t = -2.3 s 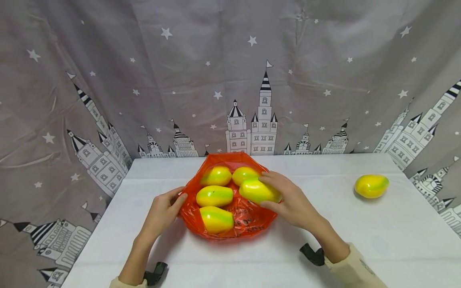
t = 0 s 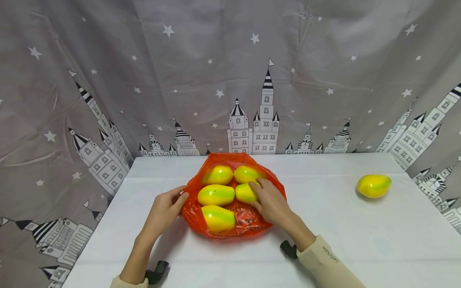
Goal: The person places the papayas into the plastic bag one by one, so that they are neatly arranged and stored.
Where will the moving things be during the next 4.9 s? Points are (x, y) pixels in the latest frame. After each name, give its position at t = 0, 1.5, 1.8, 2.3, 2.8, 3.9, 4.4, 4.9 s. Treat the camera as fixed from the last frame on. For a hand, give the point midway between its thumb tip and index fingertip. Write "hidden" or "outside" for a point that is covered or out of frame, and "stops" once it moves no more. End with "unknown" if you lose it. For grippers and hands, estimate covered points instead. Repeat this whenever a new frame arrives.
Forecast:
right hand: (241, 192) (250, 195) (260, 200) (286, 209) (309, 209) (360, 198) (361, 193) (359, 187)

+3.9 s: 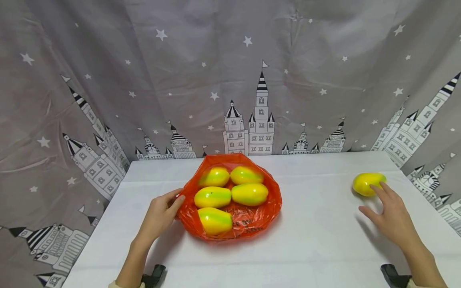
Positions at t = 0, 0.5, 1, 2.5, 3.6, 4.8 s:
yellow-green papaya: (369, 184) (369, 184) (368, 184) (364, 186) (361, 188) (324, 186)
right hand: (356, 197) (356, 192) (354, 186) (351, 185) (349, 187) (312, 183)

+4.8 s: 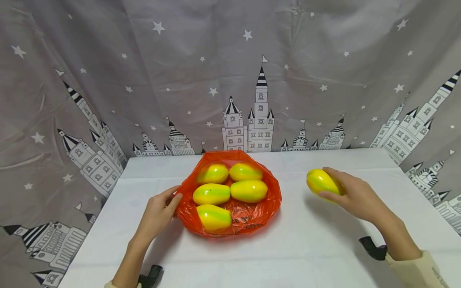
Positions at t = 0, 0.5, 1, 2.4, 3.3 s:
yellow-green papaya: (325, 184) (306, 197) (291, 198) (247, 204) (244, 209)
right hand: (312, 180) (292, 195) (277, 198) (234, 202) (233, 209)

